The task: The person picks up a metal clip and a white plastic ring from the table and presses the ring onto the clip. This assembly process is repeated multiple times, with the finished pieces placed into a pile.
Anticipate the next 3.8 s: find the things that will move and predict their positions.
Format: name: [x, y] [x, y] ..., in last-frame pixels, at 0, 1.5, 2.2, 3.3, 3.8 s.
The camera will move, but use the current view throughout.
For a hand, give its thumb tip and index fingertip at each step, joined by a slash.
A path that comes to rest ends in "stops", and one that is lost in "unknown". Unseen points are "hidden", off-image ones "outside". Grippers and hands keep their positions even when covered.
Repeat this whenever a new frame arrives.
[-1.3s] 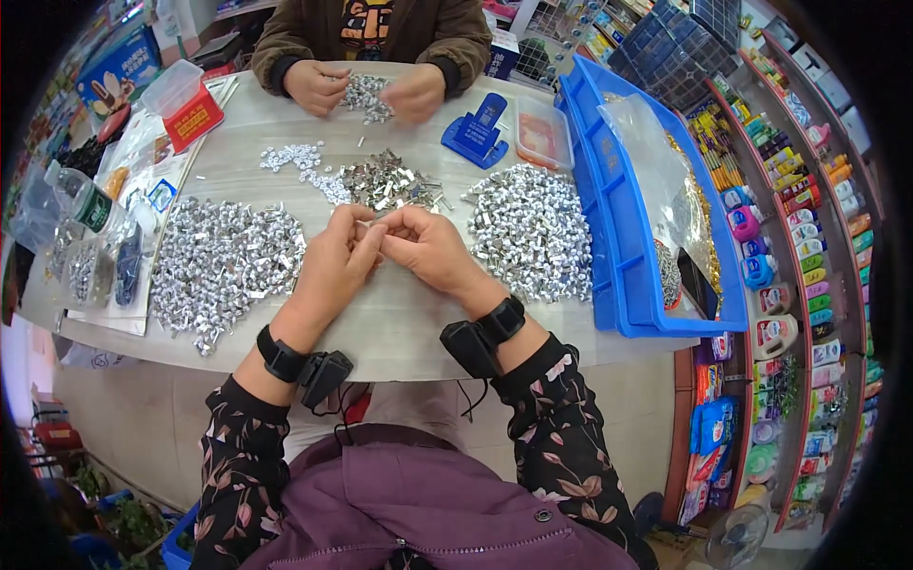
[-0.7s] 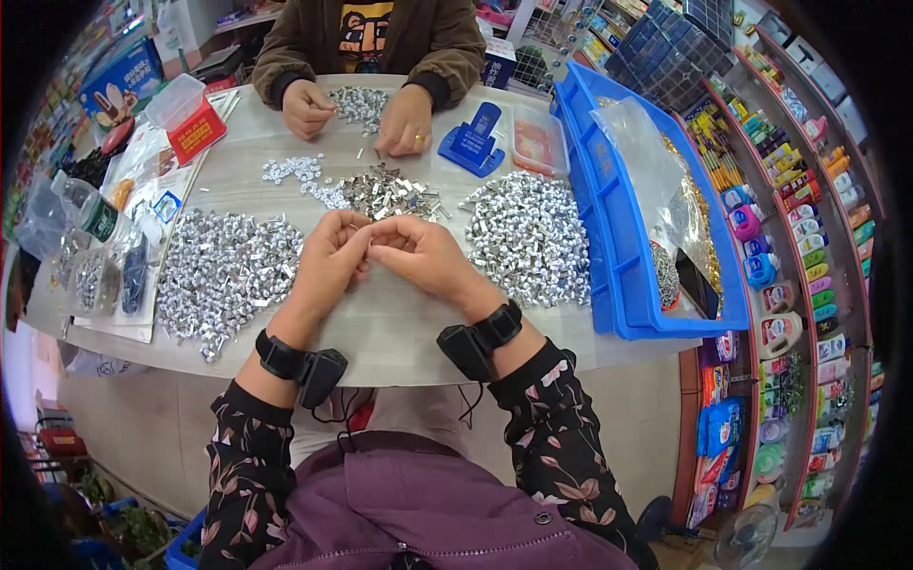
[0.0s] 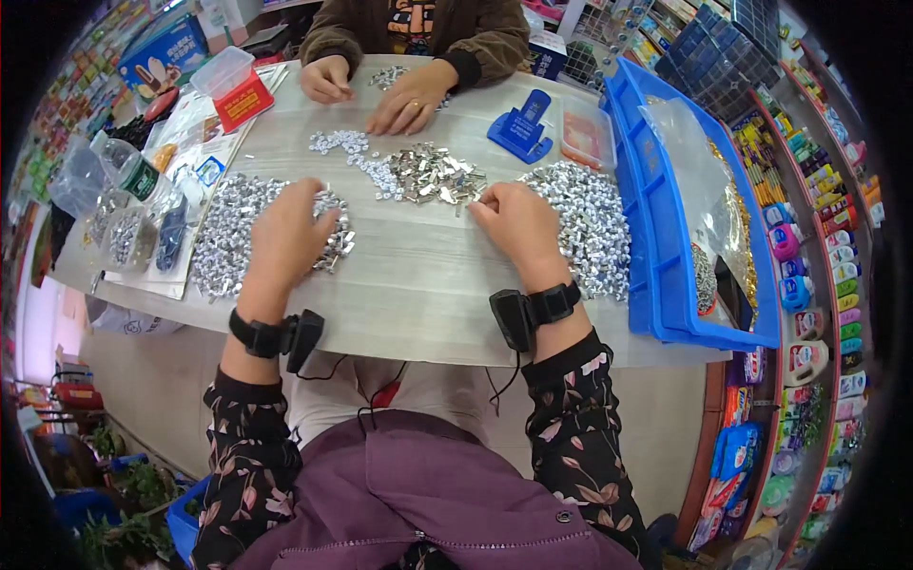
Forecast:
silver metal clip: [474, 201] [417, 209] [415, 208] [413, 205] [494, 185]
left hand: [334, 214]/[325, 198] [406, 200]/[413, 204] [407, 204]/[414, 199] [406, 203]/[411, 203] [388, 191]/[385, 184]
right hand: [484, 207]/[490, 207] [428, 220]/[425, 212] [426, 216]/[423, 212] [419, 218]/[420, 214] [496, 195]/[500, 192]

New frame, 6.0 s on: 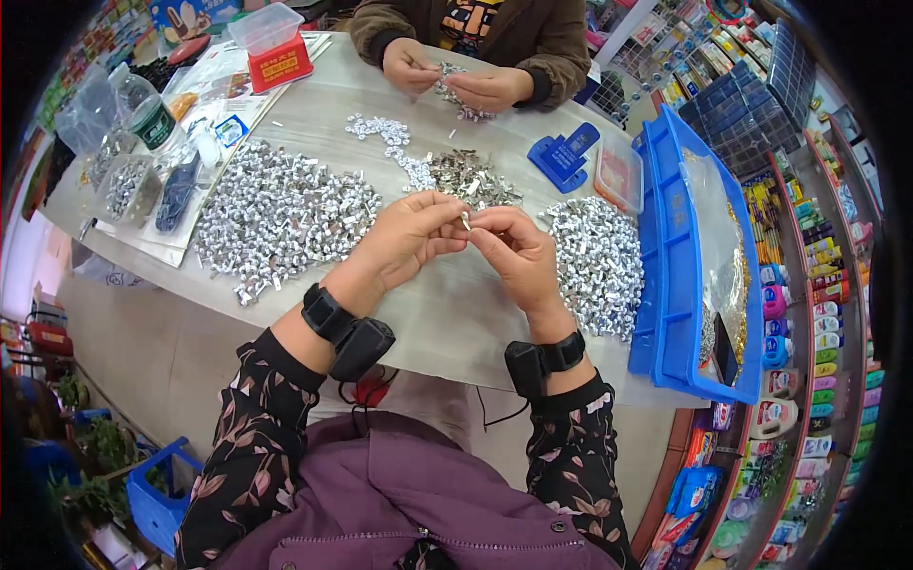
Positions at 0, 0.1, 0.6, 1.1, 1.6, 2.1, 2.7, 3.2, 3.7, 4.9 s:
silver metal clip: hidden hidden hidden hidden hidden [481, 211] [482, 214] [481, 216] [463, 228] [480, 212]
left hand: [457, 204]/[462, 207] [459, 204]/[464, 206] [472, 218]/[471, 218] [484, 234]/[474, 216] [446, 209]/[441, 199] [421, 202]/[410, 198] [416, 215]/[408, 209] [462, 206]/[465, 216] [458, 204]/[458, 212] [475, 230]/[468, 222]
right hand: [475, 239]/[474, 226] [481, 233]/[479, 223] [484, 235]/[483, 223] [479, 237]/[477, 225] [467, 228]/[464, 215] [499, 225]/[503, 219] [492, 230]/[498, 227] [496, 223]/[491, 218] [475, 243]/[472, 233] [477, 238]/[474, 227]

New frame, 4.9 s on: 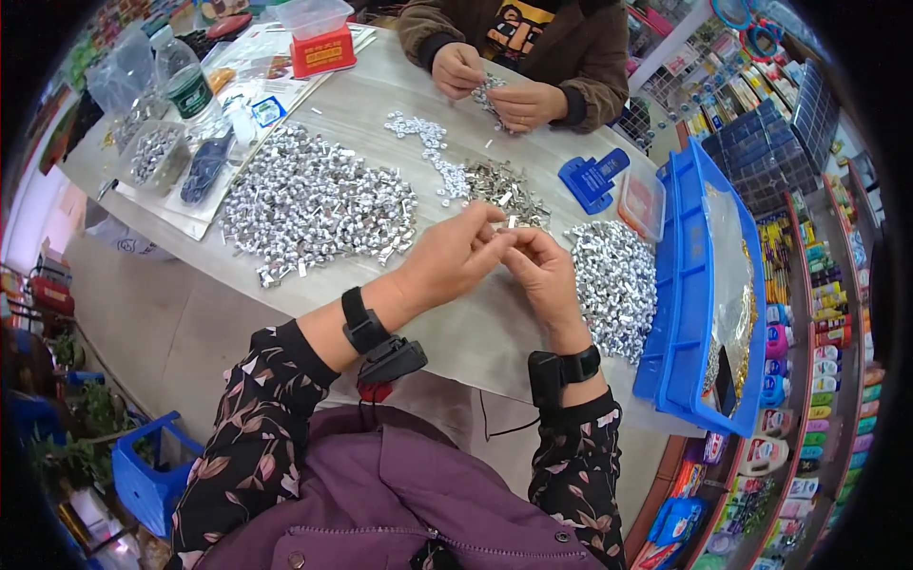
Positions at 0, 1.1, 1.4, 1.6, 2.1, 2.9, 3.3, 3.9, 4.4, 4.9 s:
left hand: [505, 240]/[498, 231] [443, 209]/[437, 197] [442, 211]/[433, 202] [448, 211]/[440, 201] [493, 215]/[498, 216] [493, 218]/[499, 222] [502, 227]/[503, 227] [422, 192]/[414, 188] [434, 193]/[430, 190] [446, 198]/[436, 192]
right hand: [505, 247]/[503, 237] [492, 236]/[496, 219] [491, 237]/[495, 227] [493, 243]/[499, 235] [523, 233]/[521, 228] [512, 247]/[512, 239] [508, 242]/[506, 231] [500, 241]/[498, 226] [494, 235]/[499, 224] [497, 241]/[509, 240]

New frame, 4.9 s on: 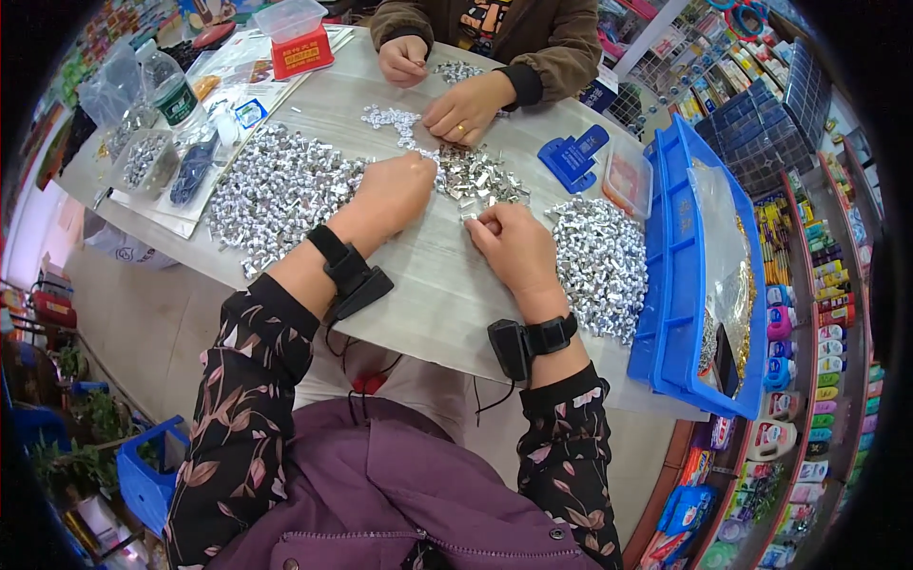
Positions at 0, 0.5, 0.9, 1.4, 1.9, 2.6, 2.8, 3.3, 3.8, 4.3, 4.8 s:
left hand: [425, 185]/[416, 180] [466, 200]/[462, 205] [459, 198]/[467, 200] [481, 224]/[476, 223] [416, 188]/[409, 178] [433, 194]/[428, 192] [455, 196]/[459, 201] [461, 194]/[470, 197] [465, 204]/[467, 202] [474, 216]/[464, 206] [468, 204]/[461, 202]
right hand: [477, 225]/[490, 224] [486, 219]/[487, 216] [480, 225]/[478, 216] [480, 230]/[478, 222] [464, 228]/[468, 219] [477, 220]/[478, 213] [471, 225]/[471, 214] [484, 219]/[482, 211] [479, 221]/[478, 211] [471, 223]/[469, 218] [462, 216]/[459, 209]

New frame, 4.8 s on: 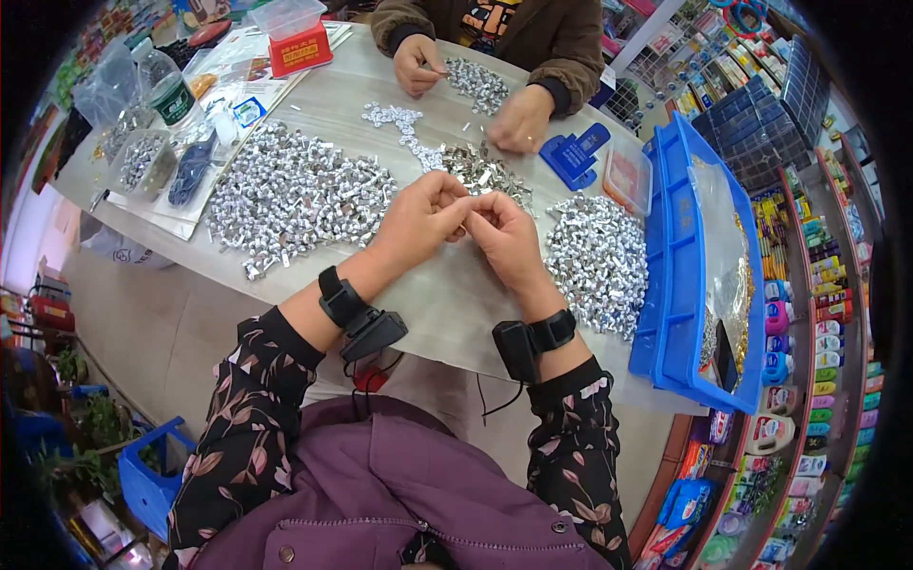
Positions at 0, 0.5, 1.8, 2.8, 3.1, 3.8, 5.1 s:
left hand: [469, 204]/[463, 202] [413, 175]/[408, 165] [459, 190]/[464, 192] [478, 223]/[467, 217] [453, 205]/[443, 204] [434, 193]/[428, 185] [467, 199]/[467, 201]
right hand: [463, 216]/[460, 208] [474, 220]/[476, 206] [478, 221]/[476, 210] [473, 230]/[472, 225] [459, 225]/[459, 214] [462, 221]/[464, 202] [487, 213]/[489, 202]

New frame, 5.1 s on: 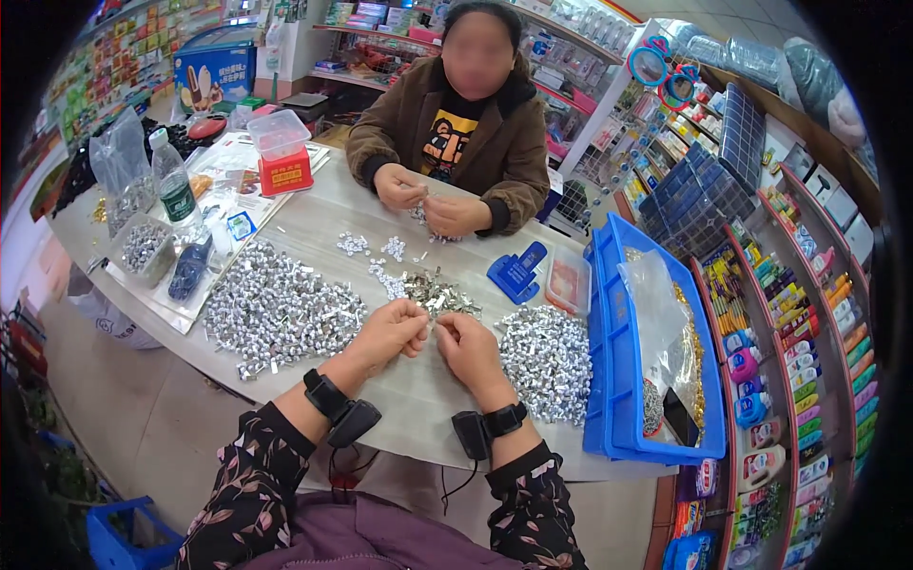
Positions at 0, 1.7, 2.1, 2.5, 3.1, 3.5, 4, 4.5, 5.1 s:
left hand: [425, 318]/[425, 320] [428, 317]/[429, 320] [428, 317]/[428, 321] [428, 315]/[429, 318] [447, 329]/[437, 318] [443, 327]/[434, 318] [420, 313]/[421, 313] [411, 305]/[408, 303] [393, 307]/[393, 295]
right hand: [443, 329]/[445, 319] [437, 334]/[438, 330] [437, 334]/[438, 331] [434, 332]/[434, 327] [443, 331]/[441, 322] [439, 330]/[438, 322] [429, 331]/[428, 325] [493, 323]/[496, 318] [436, 336]/[437, 329]

